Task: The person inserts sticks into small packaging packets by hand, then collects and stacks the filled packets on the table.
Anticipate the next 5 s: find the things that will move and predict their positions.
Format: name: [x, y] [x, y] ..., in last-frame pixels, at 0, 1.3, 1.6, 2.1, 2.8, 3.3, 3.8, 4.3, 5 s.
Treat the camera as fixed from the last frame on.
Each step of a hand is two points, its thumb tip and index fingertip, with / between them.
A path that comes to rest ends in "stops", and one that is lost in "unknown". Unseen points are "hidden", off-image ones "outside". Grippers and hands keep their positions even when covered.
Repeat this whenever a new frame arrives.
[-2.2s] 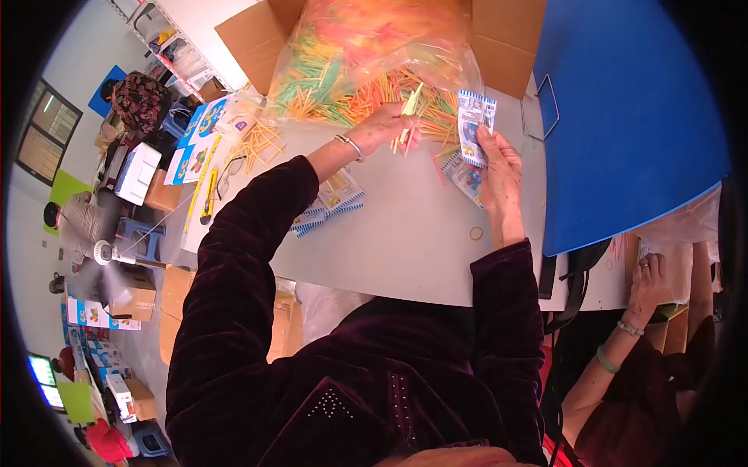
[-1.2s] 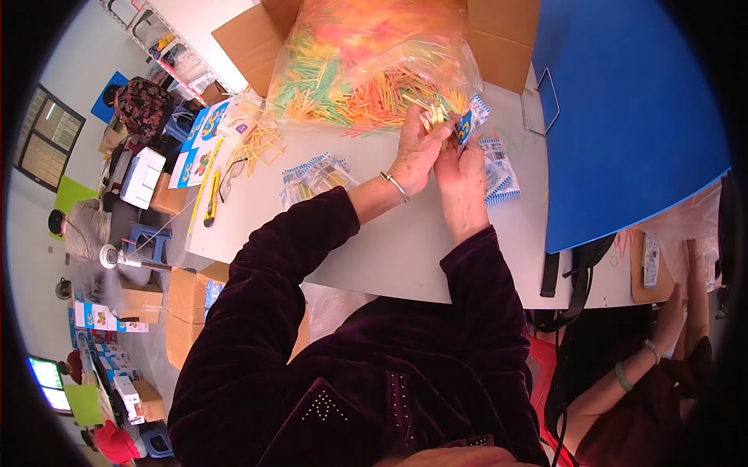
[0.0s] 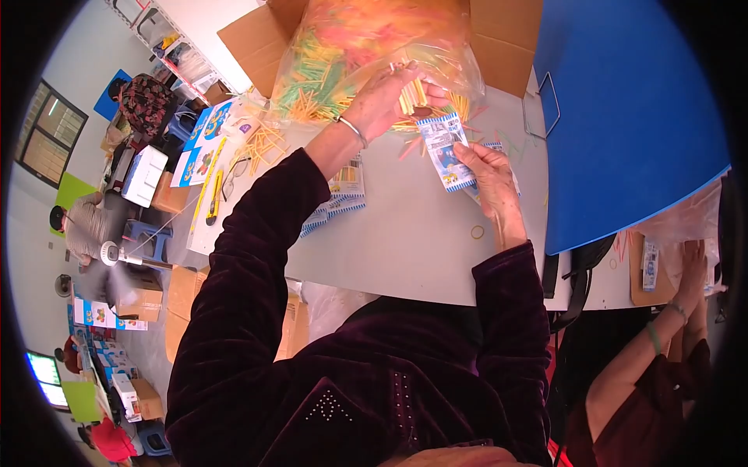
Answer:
blue and white packet: [448, 152] [446, 167] [447, 165] [446, 161] [444, 163] [434, 171] [425, 182] [354, 170] [354, 170]
blue and white packet: [490, 169] [490, 169] [490, 169] [490, 169] [490, 169] [490, 169] [490, 169] [476, 175] [480, 171]
bunch of colored sticks: [411, 96] [428, 114] [422, 114] [444, 162] [437, 165] [425, 173] [420, 180] [341, 176] hidden
left hand: [419, 66]/[431, 78] [439, 99]/[445, 111] [438, 111]/[449, 110] [437, 145]/[440, 124] [444, 151]/[449, 122] [441, 159]/[443, 146] [427, 168]/[439, 151] [372, 152]/[372, 137] [470, 172]/[471, 127]
right hand: [458, 148]/[451, 148] [454, 161]/[446, 160] [455, 160]/[446, 158] [461, 152]/[448, 149] [442, 166]/[435, 161] [435, 180]/[427, 174] [424, 191]/[415, 184] [491, 154]/[508, 144] [490, 169]/[496, 164]

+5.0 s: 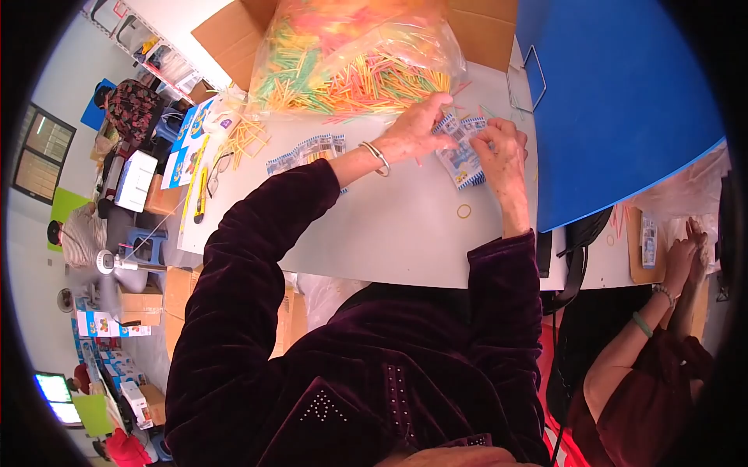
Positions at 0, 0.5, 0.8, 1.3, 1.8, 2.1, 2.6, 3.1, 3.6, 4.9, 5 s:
blue and white packet: [459, 146] [436, 149] [411, 171] [491, 117] [492, 117] [498, 116] [499, 117] [502, 118] [498, 118] [491, 118] [489, 117]
left hand: [452, 149]/[451, 103] [433, 129]/[425, 131] [405, 156]/[397, 151] [420, 125]/[408, 103] [421, 141]/[407, 114] [419, 125]/[434, 106] [429, 125]/[445, 116] [434, 106]/[437, 101] [398, 89]/[400, 85] [405, 96]/[413, 84] [407, 93]/[418, 82]
right hand: [474, 145]/[480, 140] [447, 143]/[449, 144] [424, 169]/[430, 172] [507, 122]/[508, 137] [507, 122]/[506, 137] [511, 122]/[509, 136] [511, 122]/[509, 136] [512, 123]/[511, 138] [510, 123]/[509, 138] [503, 124]/[500, 134] [501, 123]/[497, 133]

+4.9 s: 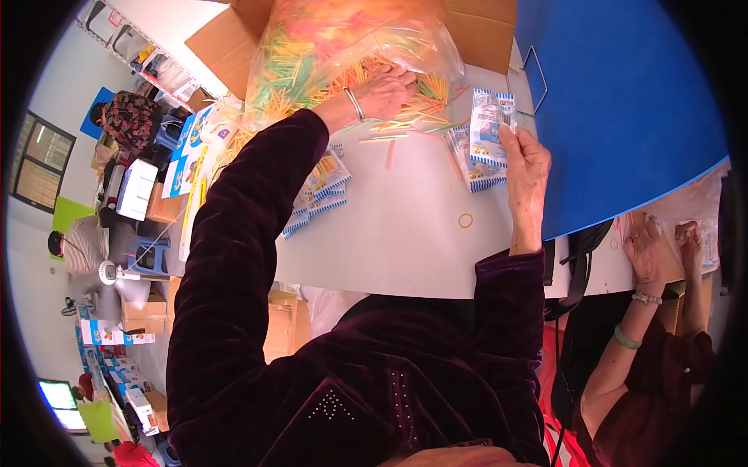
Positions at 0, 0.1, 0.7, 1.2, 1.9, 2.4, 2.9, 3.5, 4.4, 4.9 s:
blue and white packet: [491, 127] [489, 127] [485, 130] [444, 98] [443, 98] [422, 116] [406, 141] [410, 145] [411, 152] [412, 159]
bunch of colored sticks: hidden hidden [394, 75] [397, 86] [407, 92] [375, 73] [381, 78] [388, 92] [375, 104] [387, 108]
left hand: [403, 102]/[411, 89] [405, 100]/[416, 88] [397, 80]/[396, 71] [407, 76]/[419, 79] [426, 102]/[428, 92] [367, 50]/[379, 52] [380, 46]/[397, 63] [389, 61]/[412, 83] [366, 77]/[402, 93] [396, 103]/[410, 98]
right hand: [504, 130]/[501, 141] [502, 129]/[498, 140] [493, 132]/[487, 136] [442, 106]/[430, 101] [447, 104]/[435, 95] [444, 109]/[440, 116] [428, 135]/[421, 134] [429, 143]/[421, 142] [430, 151]/[421, 148] [428, 149]/[420, 142]

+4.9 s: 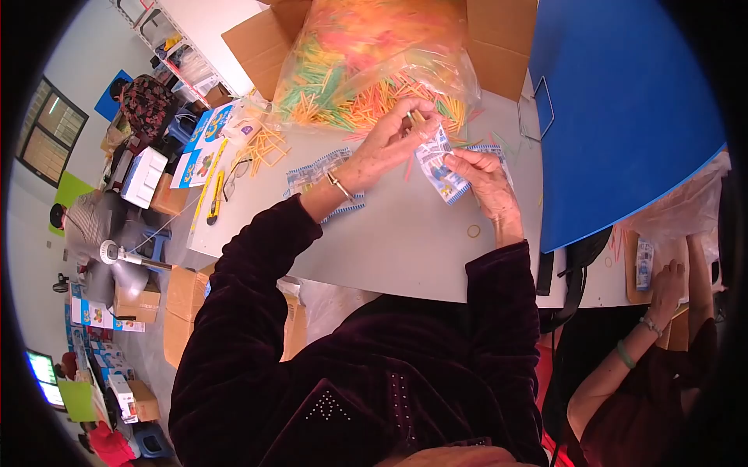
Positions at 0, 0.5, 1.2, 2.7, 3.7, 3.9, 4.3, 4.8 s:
blue and white packet: [442, 165] [430, 171] [422, 173] [362, 172] stops
blue and white packet: [491, 171] [491, 171] [491, 171] [491, 155] [444, 176] [445, 176] [445, 177] [449, 170]
bunch of colored sticks: [417, 121] [426, 176] [421, 178] hidden hidden hidden hidden hidden
left hand: [426, 118]/[437, 115] [435, 150]/[445, 129] [431, 159]/[440, 141] [464, 147]/[464, 120] [435, 114]/[443, 103] [442, 111]/[459, 101] [450, 114]/[458, 107] [440, 92]/[440, 84]
right hand: [448, 162]/[440, 156] [435, 171]/[426, 165] [423, 178]/[419, 176] [503, 155]/[511, 156] [453, 172]/[462, 187] [453, 173]/[462, 187] [453, 174]/[460, 186] [456, 169]/[458, 179]

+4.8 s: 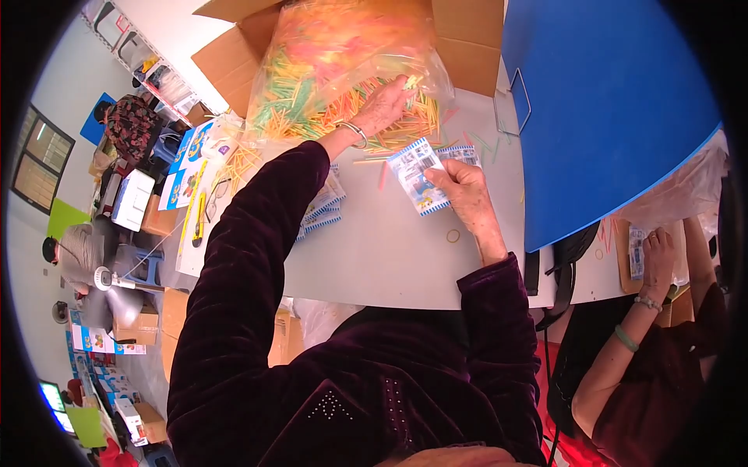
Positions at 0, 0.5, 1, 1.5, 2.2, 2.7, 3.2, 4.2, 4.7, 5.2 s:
blue and white packet: [420, 176] [426, 171] [431, 165] [425, 176] [427, 178] [424, 174] [422, 166] [346, 171] [324, 196] [324, 196]
blue and white packet: [460, 156] [460, 156] [460, 156] [460, 156] [460, 156] [460, 156] [460, 156] [460, 156] [451, 177] [454, 159]
bunch of colored sticks: [410, 85] [387, 97] [381, 92] [390, 108] [405, 119] [408, 120] [422, 170] [345, 175] hidden hidden
left hand: [409, 95]/[409, 87] [394, 98]/[393, 100] [390, 93]/[391, 96] [395, 93]/[410, 105] [413, 114]/[431, 129] [411, 125]/[425, 118] [418, 145]/[425, 129] [344, 159]/[354, 140] [409, 164]/[407, 152] [455, 142]/[450, 129]
right hand: [428, 175]/[432, 184] [434, 167]/[435, 177] [440, 162]/[437, 174] [435, 172]/[431, 178] [436, 175]/[429, 175] [436, 166]/[426, 166] [442, 159]/[427, 156] [459, 162]/[470, 154] [468, 174]/[482, 172] [482, 154]/[490, 153]

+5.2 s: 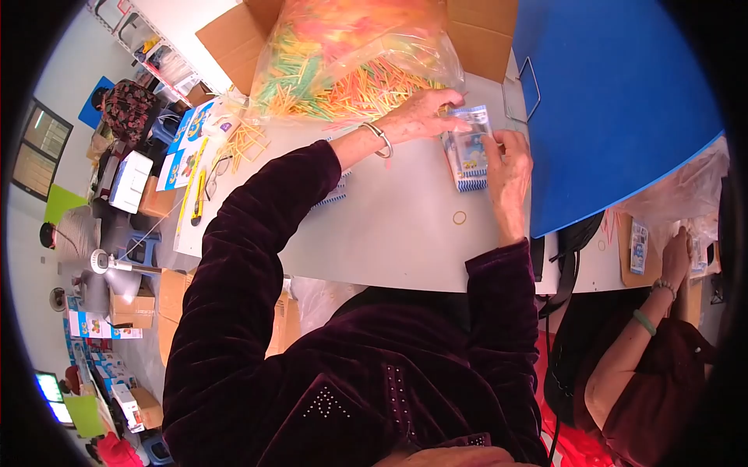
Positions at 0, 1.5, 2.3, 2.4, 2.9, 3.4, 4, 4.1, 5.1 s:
blue and white packet: [470, 138] [429, 167] [440, 152] [447, 143] [449, 137] [447, 139] [429, 147] [430, 150] [430, 161]
bunch of colored sticks: hidden hidden [403, 58] [392, 72] [391, 88] [398, 106] [398, 86] [402, 88] [401, 101]
left hand: [466, 124]/[461, 111] [435, 93]/[448, 89] [409, 64]/[406, 69] [395, 63]/[405, 68] [395, 72]/[401, 76] [402, 82]/[410, 85] [406, 68]/[414, 74] [409, 70]/[419, 77] [413, 96]/[435, 113]
right hand: [492, 137]/[500, 137] [440, 165]/[446, 172] [447, 154]/[447, 163] [453, 145]/[449, 152] [458, 136]/[450, 144] [457, 140]/[449, 143] [442, 147]/[436, 156] [442, 148]/[436, 156] [443, 155]/[432, 158]

